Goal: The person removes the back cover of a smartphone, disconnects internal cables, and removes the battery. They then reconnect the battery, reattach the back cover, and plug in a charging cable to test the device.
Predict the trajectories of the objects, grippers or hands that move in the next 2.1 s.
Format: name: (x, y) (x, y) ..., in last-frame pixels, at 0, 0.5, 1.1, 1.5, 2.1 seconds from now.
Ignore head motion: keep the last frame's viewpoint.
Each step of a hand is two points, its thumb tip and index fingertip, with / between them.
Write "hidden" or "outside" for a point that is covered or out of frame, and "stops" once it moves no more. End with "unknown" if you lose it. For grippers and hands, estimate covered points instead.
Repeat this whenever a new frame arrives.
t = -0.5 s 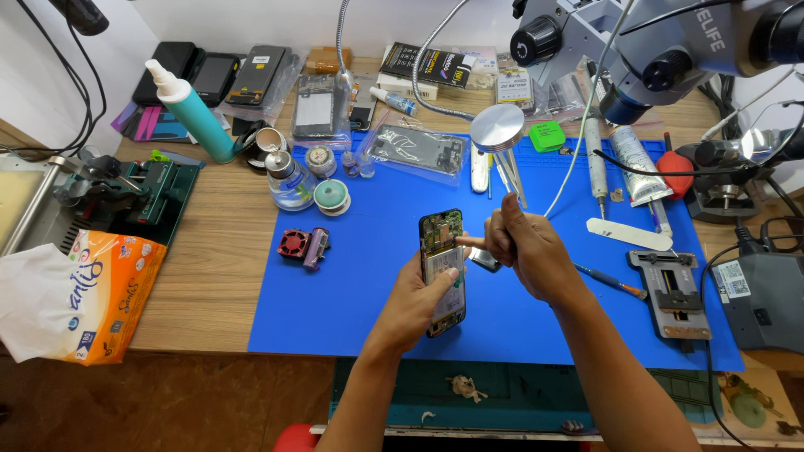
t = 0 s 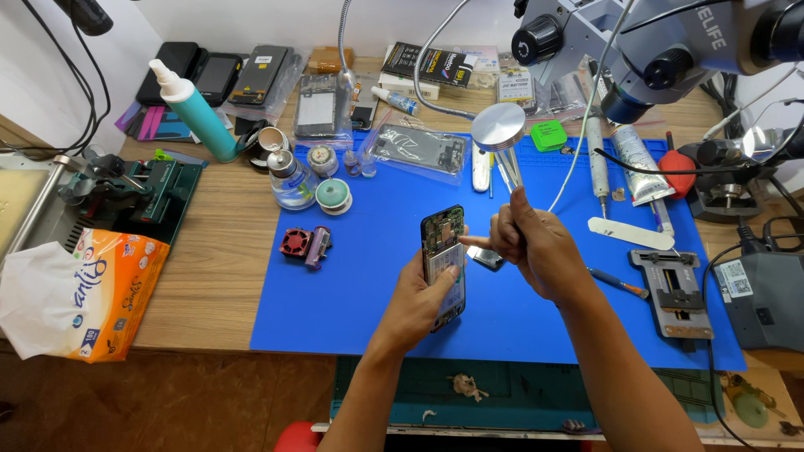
right hand: (521, 195)/(519, 248) (525, 194)/(522, 248) (510, 197)/(513, 249) (498, 202)/(506, 255) (479, 242)/(479, 246)

